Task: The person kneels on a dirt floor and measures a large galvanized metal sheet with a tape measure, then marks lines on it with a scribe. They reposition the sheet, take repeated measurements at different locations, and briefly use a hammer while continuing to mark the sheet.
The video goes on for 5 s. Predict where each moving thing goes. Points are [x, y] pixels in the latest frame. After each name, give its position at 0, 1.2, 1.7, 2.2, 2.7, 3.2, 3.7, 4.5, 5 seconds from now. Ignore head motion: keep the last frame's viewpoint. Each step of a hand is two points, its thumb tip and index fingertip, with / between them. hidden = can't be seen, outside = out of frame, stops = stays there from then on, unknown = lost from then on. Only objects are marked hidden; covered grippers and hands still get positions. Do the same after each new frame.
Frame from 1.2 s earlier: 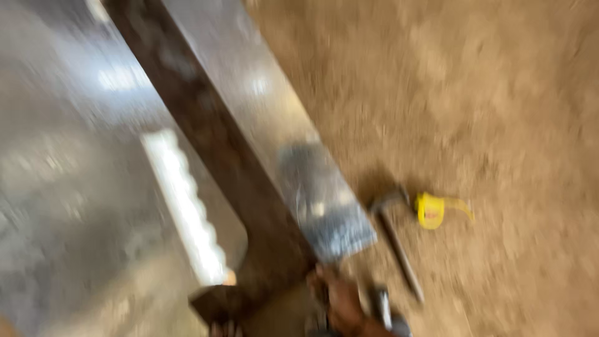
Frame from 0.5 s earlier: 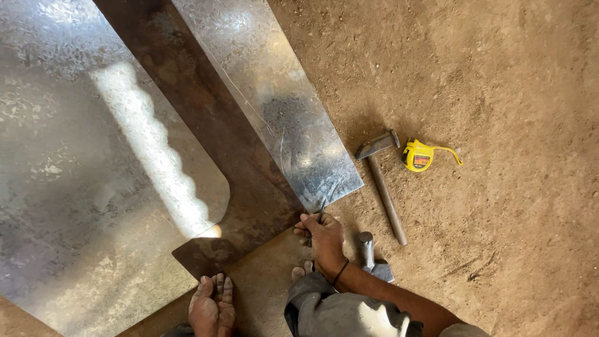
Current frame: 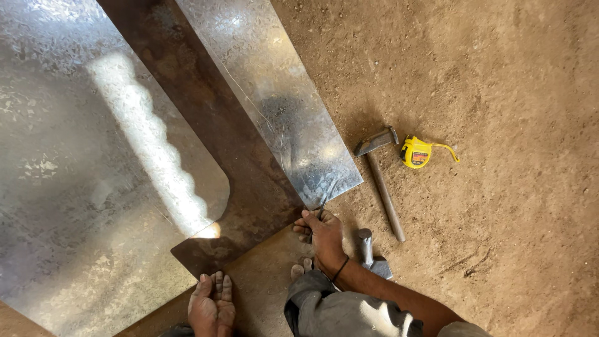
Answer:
rusty steel L-shaped square: [208, 114] [193, 84] [194, 84] [211, 92] [223, 97] outside stops
thin metal scribe: [321, 209] [322, 214] [321, 214] [321, 209] [320, 206] [311, 201] [303, 201] [311, 210] [287, 135]
left hand: [203, 275]/[208, 276] [206, 265]/[210, 268] [204, 266]/[209, 269] [204, 272]/[207, 271] [202, 267]/[206, 269] [197, 271]/[206, 275] [231, 107]/[177, 28] [224, 104]/[173, 25] outside
right hand: [306, 212]/[305, 219] [311, 213]/[304, 218] [310, 214]/[303, 218] [311, 209]/[306, 212] [311, 205]/[307, 207] [302, 205]/[318, 208] [303, 210]/[319, 211] [306, 218]/[318, 220] [277, 130]/[287, 133]

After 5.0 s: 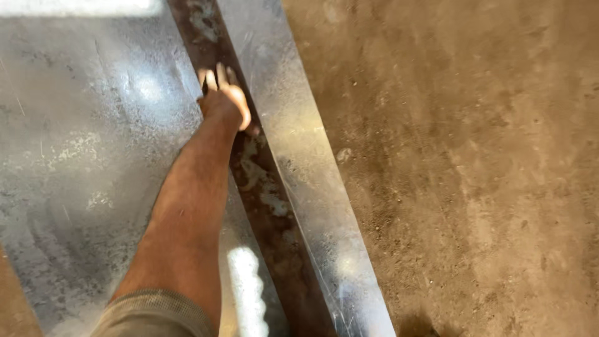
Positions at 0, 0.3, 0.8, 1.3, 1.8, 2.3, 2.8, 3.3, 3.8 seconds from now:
thin metal scribe: [351, 315] [348, 273] [248, 46] [238, 22] outside [232, 21] [237, 50] [276, 147] [316, 256]
left hand: [252, 127]/[227, 65] [246, 107]/[216, 35] [243, 104]/[216, 38] [208, 61]/outside [217, 58]/[200, 3] [222, 42]/outside [243, 108]/[220, 41] [277, 196]/[251, 131] [288, 208]/[267, 158]
right hand: [340, 303]/[346, 302] [337, 246]/[340, 242] [238, 28]/[242, 34] [231, 18]/[229, 19] outside [232, 27]/[236, 27] [242, 70]/[244, 71] [273, 145]/[274, 142] [313, 259]/[312, 252]

